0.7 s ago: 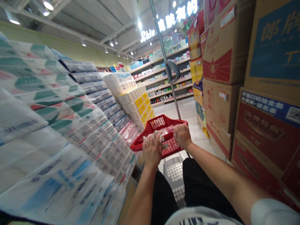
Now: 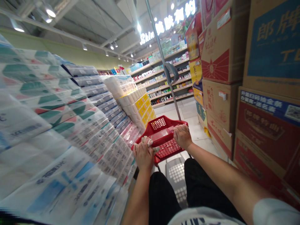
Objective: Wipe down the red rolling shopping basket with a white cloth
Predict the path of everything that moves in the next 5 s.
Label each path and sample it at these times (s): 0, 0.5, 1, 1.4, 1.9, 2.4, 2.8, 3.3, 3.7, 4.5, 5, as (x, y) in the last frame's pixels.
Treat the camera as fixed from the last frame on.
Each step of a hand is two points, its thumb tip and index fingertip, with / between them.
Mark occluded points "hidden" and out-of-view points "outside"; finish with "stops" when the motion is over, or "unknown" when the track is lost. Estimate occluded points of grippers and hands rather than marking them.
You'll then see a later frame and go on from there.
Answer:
white cloth: (149, 143) (143, 146) (148, 145) (148, 145) (148, 142) (155, 142) (151, 140) (148, 141) (151, 139) (155, 139) (153, 138)
left hand: (149, 146)/(147, 139) (145, 147)/(142, 141) (149, 147)/(146, 140) (149, 146)/(146, 140) (149, 146)/(146, 139) (155, 147)/(154, 138) (154, 146)/(152, 137) (151, 145)/(148, 137) (153, 144)/(152, 137) (156, 144)/(155, 137) (155, 142)/(154, 136)

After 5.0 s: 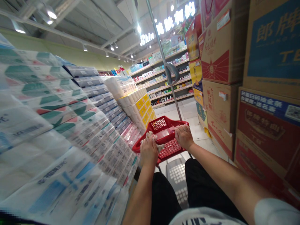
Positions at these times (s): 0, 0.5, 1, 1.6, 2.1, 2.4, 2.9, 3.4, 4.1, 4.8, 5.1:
white cloth: (154, 139) (158, 138) (157, 137) (159, 137) (154, 137) (156, 138) (154, 137) (155, 138) (154, 139) (150, 140) (148, 142)
left hand: (156, 142)/(155, 136) (158, 143)/(157, 136) (159, 142)/(158, 136) (159, 142)/(158, 136) (157, 141)/(156, 136) (158, 143)/(156, 136) (157, 142)/(155, 136) (157, 143)/(155, 137) (155, 144)/(154, 138) (151, 145)/(149, 139) (149, 144)/(147, 139)

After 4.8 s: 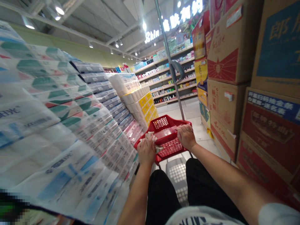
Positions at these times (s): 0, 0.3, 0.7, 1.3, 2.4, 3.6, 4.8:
white cloth: (152, 137) (151, 140) (149, 141) (147, 144) (148, 145) (151, 142) (150, 142)
left hand: (153, 142)/(151, 136) (151, 141)/(149, 136) (150, 143)/(148, 137) (147, 143)/(145, 139) (148, 144)/(147, 140) (153, 142)/(150, 139) (153, 144)/(151, 139)

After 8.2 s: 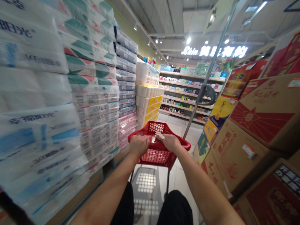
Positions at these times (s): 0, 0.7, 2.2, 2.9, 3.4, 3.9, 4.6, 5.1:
red rolling shopping basket: (157, 145) (155, 143) (149, 135) (152, 145) (151, 147) (153, 143) stops
white cloth: (160, 136) (156, 138) (151, 129) (150, 139) (149, 141) (145, 145) (150, 143) (150, 144)
left hand: (149, 139)/(147, 142) (146, 135)/(144, 138) (143, 127)/(139, 131) (142, 129)/(138, 132) (144, 127)/(141, 131) (142, 135)/(144, 135) stops
right hand: (160, 137)/(158, 136) (158, 140)/(154, 134) (152, 131)/(151, 124) (153, 142)/(150, 134) (153, 144)/(148, 135) (150, 150)/(146, 139) (155, 147)/(152, 136) (155, 147)/(149, 139)

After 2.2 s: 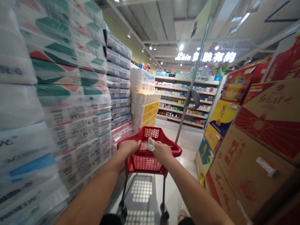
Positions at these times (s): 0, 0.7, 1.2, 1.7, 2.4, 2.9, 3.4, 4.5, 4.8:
red rolling shopping basket: (148, 153) (153, 165) (152, 168) (154, 164) (154, 163) (154, 164) (152, 165) (150, 166) (150, 167)
white cloth: (151, 145) (150, 160) (149, 164) (145, 170) (151, 165) (151, 167) (153, 163) (150, 168) (151, 163)
left hand: (140, 142)/(136, 147) (140, 145)/(135, 149) (142, 143)/(139, 148) (140, 156)/(142, 153) (142, 154)/(144, 152) (141, 154)/(142, 152) (141, 155)/(142, 152) (136, 156)/(138, 153) (136, 156)/(138, 153)
right hand: (152, 148)/(150, 139) (155, 164)/(149, 153) (154, 167)/(148, 156) (151, 176)/(145, 161) (157, 170)/(152, 156) (157, 171)/(149, 161) (159, 165)/(154, 153) (157, 172)/(149, 160) (157, 168)/(153, 154)

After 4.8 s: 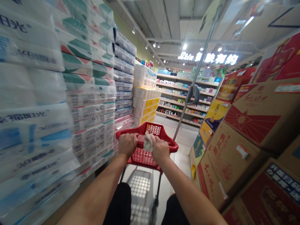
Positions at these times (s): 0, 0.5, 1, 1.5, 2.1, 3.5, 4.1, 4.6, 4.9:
red rolling shopping basket: (147, 146) (147, 147) (147, 147) (148, 147) (146, 147) (156, 147) (158, 149) stops
white cloth: (148, 143) (155, 140) (157, 147) (158, 143) (162, 147) (156, 153) (153, 156) (153, 155) (146, 163)
left hand: (136, 137)/(138, 135) (136, 137)/(138, 136) (135, 138)/(137, 136) (140, 138)/(143, 135) (151, 147)/(154, 143) (149, 149)/(150, 152) (149, 150)/(150, 153) (149, 150)/(151, 153) (152, 151)/(150, 154)
right hand: (152, 147)/(150, 136) (159, 145)/(156, 137) (163, 150)/(161, 144) (162, 146)/(162, 144) (164, 150)/(162, 145) (158, 156)/(153, 149) (156, 161)/(153, 154) (155, 159)/(153, 153) (153, 165)/(151, 153)

